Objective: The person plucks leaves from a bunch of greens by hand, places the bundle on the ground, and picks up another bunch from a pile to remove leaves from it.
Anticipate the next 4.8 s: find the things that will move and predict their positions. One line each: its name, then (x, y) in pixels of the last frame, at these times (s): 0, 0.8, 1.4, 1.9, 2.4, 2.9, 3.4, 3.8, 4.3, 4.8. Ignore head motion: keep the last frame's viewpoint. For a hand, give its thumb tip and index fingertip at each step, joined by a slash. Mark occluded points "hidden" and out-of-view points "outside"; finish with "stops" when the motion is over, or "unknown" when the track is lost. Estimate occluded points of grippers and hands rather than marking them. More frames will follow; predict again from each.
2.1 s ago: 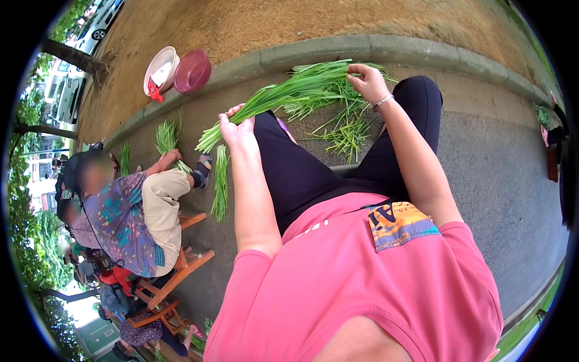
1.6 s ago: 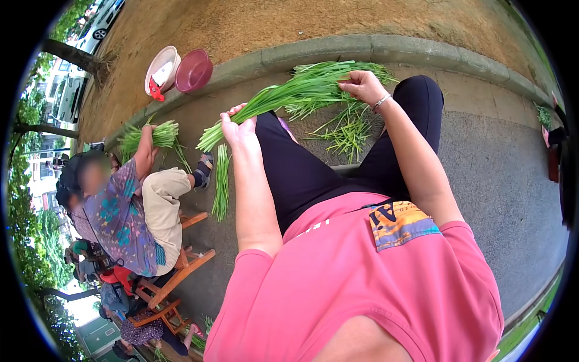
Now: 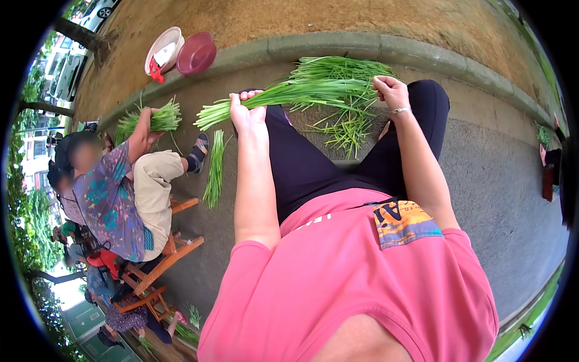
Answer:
bunch of long green chives: (285, 94) (284, 93) (283, 92) (283, 94) (282, 88) (281, 83) (279, 78) (282, 78) stops
right hand: (373, 79)/(371, 80) (359, 111)/(358, 107) (355, 80)/(356, 78) (355, 90)/(359, 91) (365, 95)/(362, 97) (335, 103)/(337, 99) (329, 86)/(326, 81) (336, 92)/(336, 90) (338, 95)/(339, 94) (343, 99)/(343, 99)

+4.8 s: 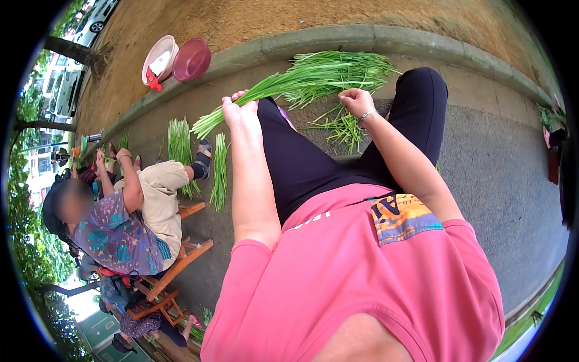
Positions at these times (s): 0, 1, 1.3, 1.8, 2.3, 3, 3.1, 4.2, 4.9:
bunch of long green chives: (278, 84) (274, 83) (274, 83) (273, 90) (275, 116) (280, 122) (279, 123) (239, 104) (234, 126)
left hand: (222, 100)/(231, 99) (221, 98)/(232, 97) (221, 98)/(232, 97) (222, 100)/(234, 100) (212, 112)/(219, 109) (208, 115)/(215, 111) (206, 118)/(215, 112) (149, 123)/(152, 108) (140, 154)/(145, 145)
right hand: (341, 98)/(341, 97) (324, 101)/(323, 92) (324, 94)/(321, 91) (333, 99)/(332, 102) (345, 104)/(342, 100) (361, 80)/(351, 81) (363, 87)/(354, 89) (336, 114)/(332, 110) (343, 121)/(339, 120)

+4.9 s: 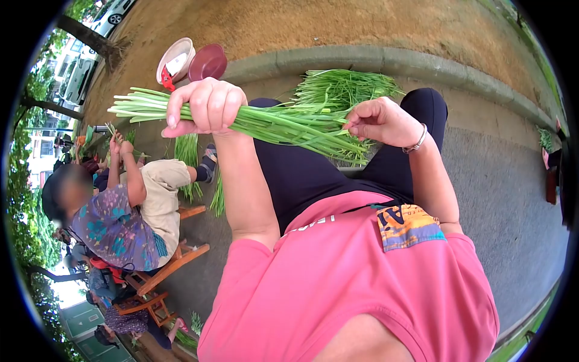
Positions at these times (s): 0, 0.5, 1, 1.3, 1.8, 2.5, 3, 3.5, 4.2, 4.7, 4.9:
bunch of long green chives: (258, 122) (256, 119) (262, 122) (264, 123) (271, 122) (266, 108) (264, 109) (272, 102) (278, 102) (281, 105) (282, 106)
left hand: (163, 136)/(172, 127) (166, 133)/(174, 123) (171, 133)/(181, 124) (173, 135)/(186, 127) (181, 132)/(197, 126) (182, 105)/(194, 101) (183, 103)/(189, 99) (192, 100)/(196, 91) (198, 104)/(202, 92) (202, 105)/(205, 96) (203, 105)/(206, 96)
right hand: (353, 130)/(349, 130) (344, 144)/(350, 140) (351, 136)/(347, 134) (355, 134)/(350, 133) (355, 140)/(349, 136) (345, 108)/(347, 112) (360, 92)/(358, 90) (358, 110)/(352, 99) (335, 117)/(329, 108) (330, 116)/(329, 109) (327, 117)/(328, 108)

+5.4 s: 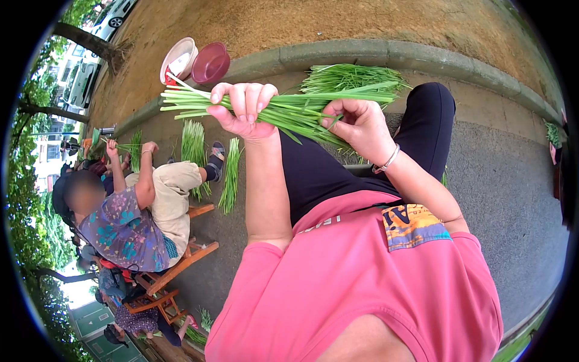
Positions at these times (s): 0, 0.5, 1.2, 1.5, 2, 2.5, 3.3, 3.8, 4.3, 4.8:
bunch of long green chives: (283, 110) (289, 118) (270, 126) (268, 125) (273, 125) (288, 129) (298, 128) (301, 127) (319, 121) (307, 111)
left hand: (208, 111)/(213, 103) (218, 113)/(226, 109) (204, 119)/(205, 110) (202, 117)/(205, 108) (219, 109)/(222, 101) (253, 108)/(264, 98) (274, 105)/(288, 95) (280, 103)/(293, 95) (310, 88)/(319, 94) (301, 79)/(305, 83)
right hand: (325, 121)/(327, 118) (327, 126)/(326, 127) (377, 123)/(377, 119) (378, 128)/(375, 121) (373, 89)/(372, 83) (321, 131)/(322, 124) (335, 124)/(334, 124) (338, 110)/(335, 112) (338, 100)/(334, 106) (356, 113)/(358, 115)

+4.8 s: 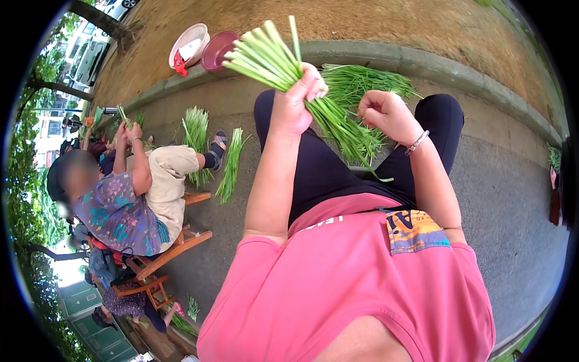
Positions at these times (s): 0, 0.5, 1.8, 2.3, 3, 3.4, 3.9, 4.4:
bunch of long green chives: (315, 104) (292, 108) (296, 105) (306, 104) (284, 120) (282, 123) (286, 114) (297, 89)
left hand: (312, 70)/(315, 76) (231, 81)/(240, 86) (254, 68)/(263, 73) (281, 69)/(288, 78) (205, 91)/(213, 93) (198, 96)/(206, 94) (203, 83)/(210, 82) (276, 63)/(285, 64)
right hand: (364, 112)/(366, 115) (370, 114)/(368, 109) (339, 120)/(341, 118) (359, 105)/(361, 114) (369, 112)/(367, 108) (370, 108)/(369, 105) (389, 85)/(384, 87) (373, 85)/(372, 81)

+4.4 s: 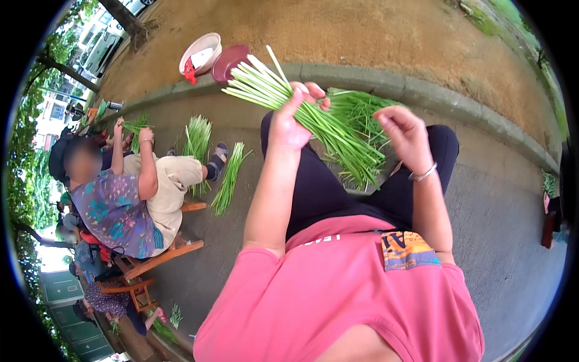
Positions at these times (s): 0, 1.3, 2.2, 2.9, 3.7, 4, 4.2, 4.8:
bunch of long green chives: (312, 118) (334, 130) (467, 104) (449, 188) (447, 183) (445, 178) stops
left hand: (296, 91)/(304, 93) (296, 85)/(306, 87) (298, 80)/(305, 73) (333, 108)/(342, 105) (366, 127)/(369, 128) (366, 129)/(368, 129) (361, 126)/(364, 126) (340, 113)/(340, 112)
right hand: (380, 120)/(379, 116) (344, 161)/(350, 139) (473, 129)/(479, 124) (454, 197)/(456, 196) (447, 193)/(452, 192) (440, 193)/(452, 187) (438, 194)/(448, 191) (429, 103)/(429, 100)

